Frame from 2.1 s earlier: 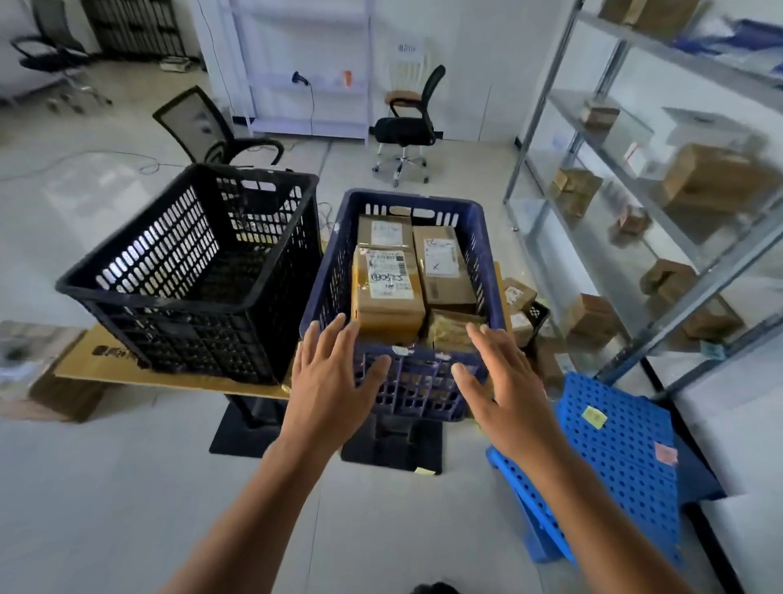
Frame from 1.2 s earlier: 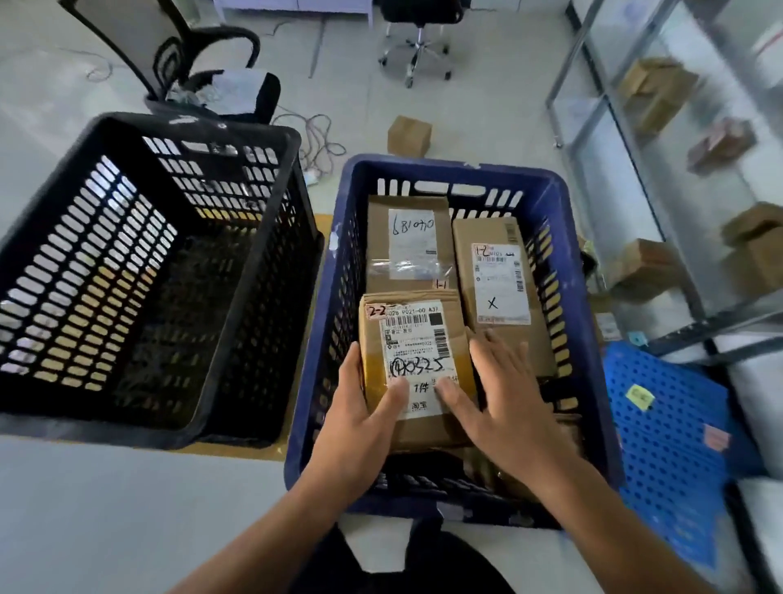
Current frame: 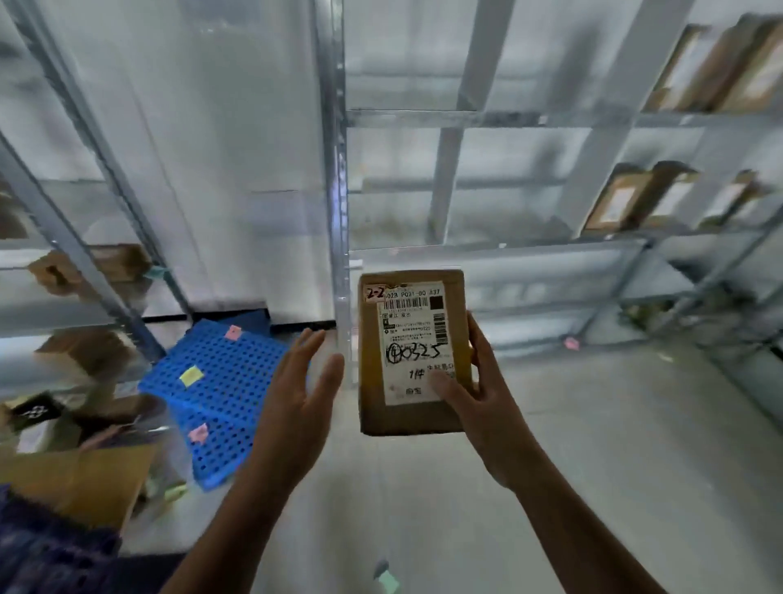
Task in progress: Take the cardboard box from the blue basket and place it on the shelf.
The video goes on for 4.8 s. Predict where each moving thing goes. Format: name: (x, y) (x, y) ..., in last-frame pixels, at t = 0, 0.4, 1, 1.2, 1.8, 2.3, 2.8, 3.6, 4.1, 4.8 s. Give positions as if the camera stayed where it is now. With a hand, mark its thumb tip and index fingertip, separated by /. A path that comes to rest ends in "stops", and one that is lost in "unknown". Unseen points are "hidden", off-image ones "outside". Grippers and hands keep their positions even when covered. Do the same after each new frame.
yellow-taped cardboard box marked 2-2: (415, 352) (514, 338) (533, 285) (532, 278) (509, 247) (470, 230) (460, 235) (457, 222) (448, 230) (448, 230)
left hand: (340, 350)/(324, 328) (466, 335)/(448, 308) (491, 253)/(478, 243) (497, 243)/(485, 234) (513, 211)/(494, 212) (484, 210)/(464, 197) (473, 217)/(453, 201) (474, 180)/(457, 176) (501, 203)/(481, 204) (428, 337)/(395, 353)
right hand: (430, 374)/(457, 315) (536, 338)/(556, 305) (545, 267)/(560, 248) (546, 257)/(557, 242) (539, 217)/(537, 207) (494, 204)/(494, 196) (478, 216)/(483, 196) (489, 186)/(488, 175) (512, 201)/(499, 202) (429, 315)/(397, 307)

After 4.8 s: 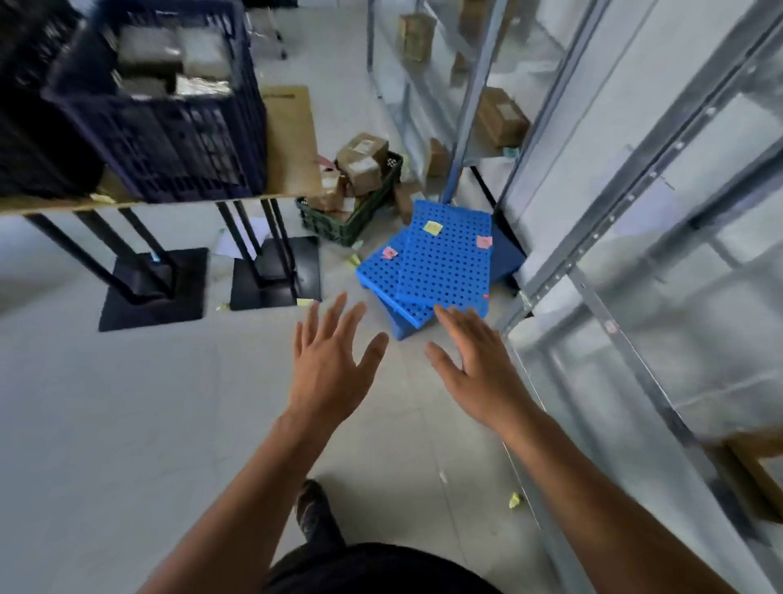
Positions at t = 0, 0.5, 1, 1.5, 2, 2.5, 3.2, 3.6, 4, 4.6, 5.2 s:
cardboard box marked 040189: (149, 51) (149, 51) (149, 51) (149, 51) (149, 51) (170, 29) outside outside outside (174, 39) (69, 83)
left hand: (381, 334)/(361, 302) (163, 193)/(147, 180) (131, 72)/(114, 69) (141, 42)/(129, 30) (164, 46)/(138, 41) (160, 28)/(142, 37) outside outside outside (120, 21)/(148, 6) (37, 51)/(126, 39)
right hand: (429, 342)/(439, 302) (212, 185)/(225, 161) (193, 60)/(198, 43) (167, 21)/(178, 13) (188, 49)/(203, 38) (192, 48)/(210, 34) outside outside outside (151, 86)/(224, 109) (25, 87)/(113, 89)

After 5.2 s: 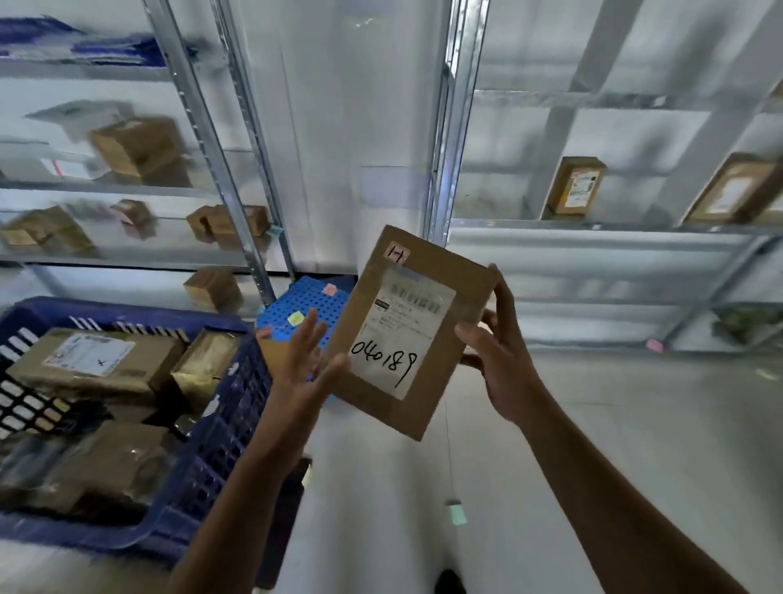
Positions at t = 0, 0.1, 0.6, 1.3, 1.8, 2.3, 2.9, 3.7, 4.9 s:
cardboard box marked 040189: (406, 331) (398, 349) (528, 305) (597, 139) (548, 74) (553, 32) (528, 24) (516, 31) (517, 47)
left hand: (350, 355)/(314, 306) (361, 380)/(349, 323) (500, 336)/(445, 262) (559, 168)/(534, 126) (524, 96)/(499, 59) (538, 58)/(521, 26) (522, 66)/(513, 34) (499, 56)/(481, 36) (499, 151)/(478, 144)
right hand: (453, 329)/(481, 266) (447, 339)/(474, 274) (538, 329)/(578, 279) (596, 177)/(628, 135) (547, 108)/(577, 74) (551, 64)/(578, 30) (530, 45)/(555, 15) (516, 61)/(539, 24) (511, 150)/(502, 143)

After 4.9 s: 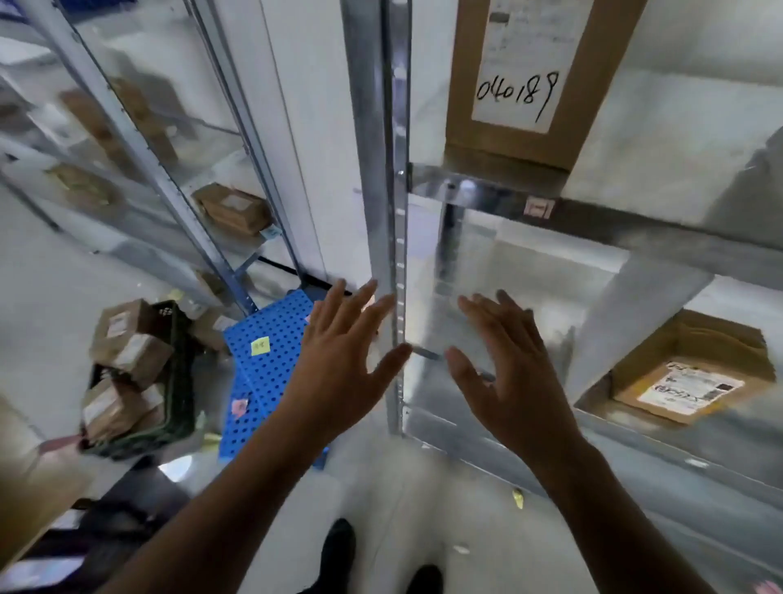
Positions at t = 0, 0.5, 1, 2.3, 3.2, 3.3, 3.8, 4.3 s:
left hand: (409, 347)/(394, 293) (107, 521)/(91, 458) outside outside outside outside outside outside
right hand: (449, 347)/(462, 301) (147, 493)/(163, 418) outside outside outside outside outside outside

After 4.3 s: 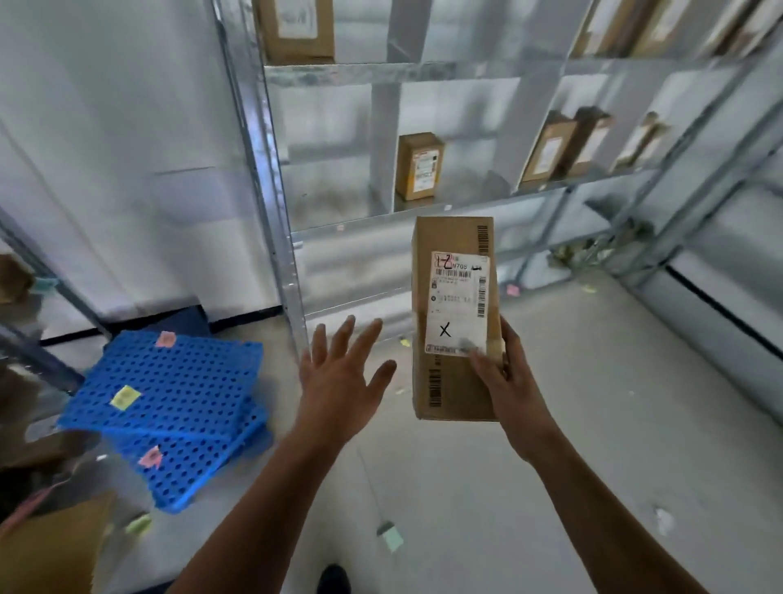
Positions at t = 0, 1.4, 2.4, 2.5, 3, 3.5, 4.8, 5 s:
long cardboard box marked X: (456, 318) (632, 113) outside outside outside outside (477, 42) hidden
left hand: (392, 360)/(374, 314) (564, 155)/(540, 135) (491, 55)/(466, 31) (491, 51)/(464, 28) (473, 53)/(440, 33) (473, 58)/(447, 39) (470, 235)/(433, 238) (455, 296)/(418, 306)
right hand: (471, 346)/(486, 312) (631, 141)/(635, 125) outside outside (449, 18)/outside (449, 18)/outside (473, 221)/(442, 212) (452, 280)/(417, 265)

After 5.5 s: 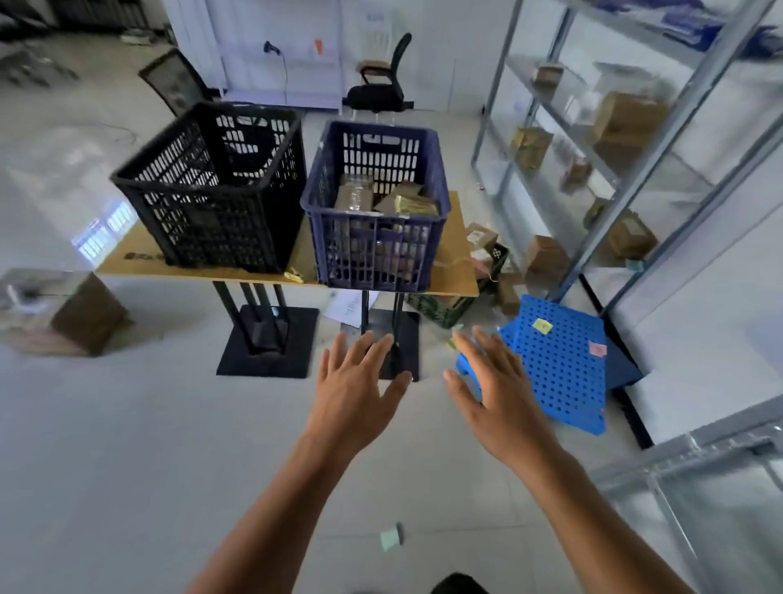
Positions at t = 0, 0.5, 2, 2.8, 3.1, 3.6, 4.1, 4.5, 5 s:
small clear-taped cardboard box with red print: (352, 200) (352, 200) (361, 188) (380, 101) (386, 104) (390, 111) (394, 96) (398, 107) (386, 105)
left hand: (405, 369)/(387, 329) (383, 243)/(366, 222) (362, 184)/(347, 189) (368, 118)/(361, 123) (376, 134)/(363, 122) (378, 129)/(365, 128) (387, 120)/(365, 117) (392, 132)/(373, 117) (364, 106)/(376, 128)
right hand: (451, 369)/(457, 326) (423, 223)/(428, 210) (366, 189)/(372, 206) (391, 109)/(392, 118) (399, 119)/(401, 124) (411, 139)/(406, 139) (403, 124)/(408, 120) (398, 128)/(403, 124) (400, 133)/(398, 116)

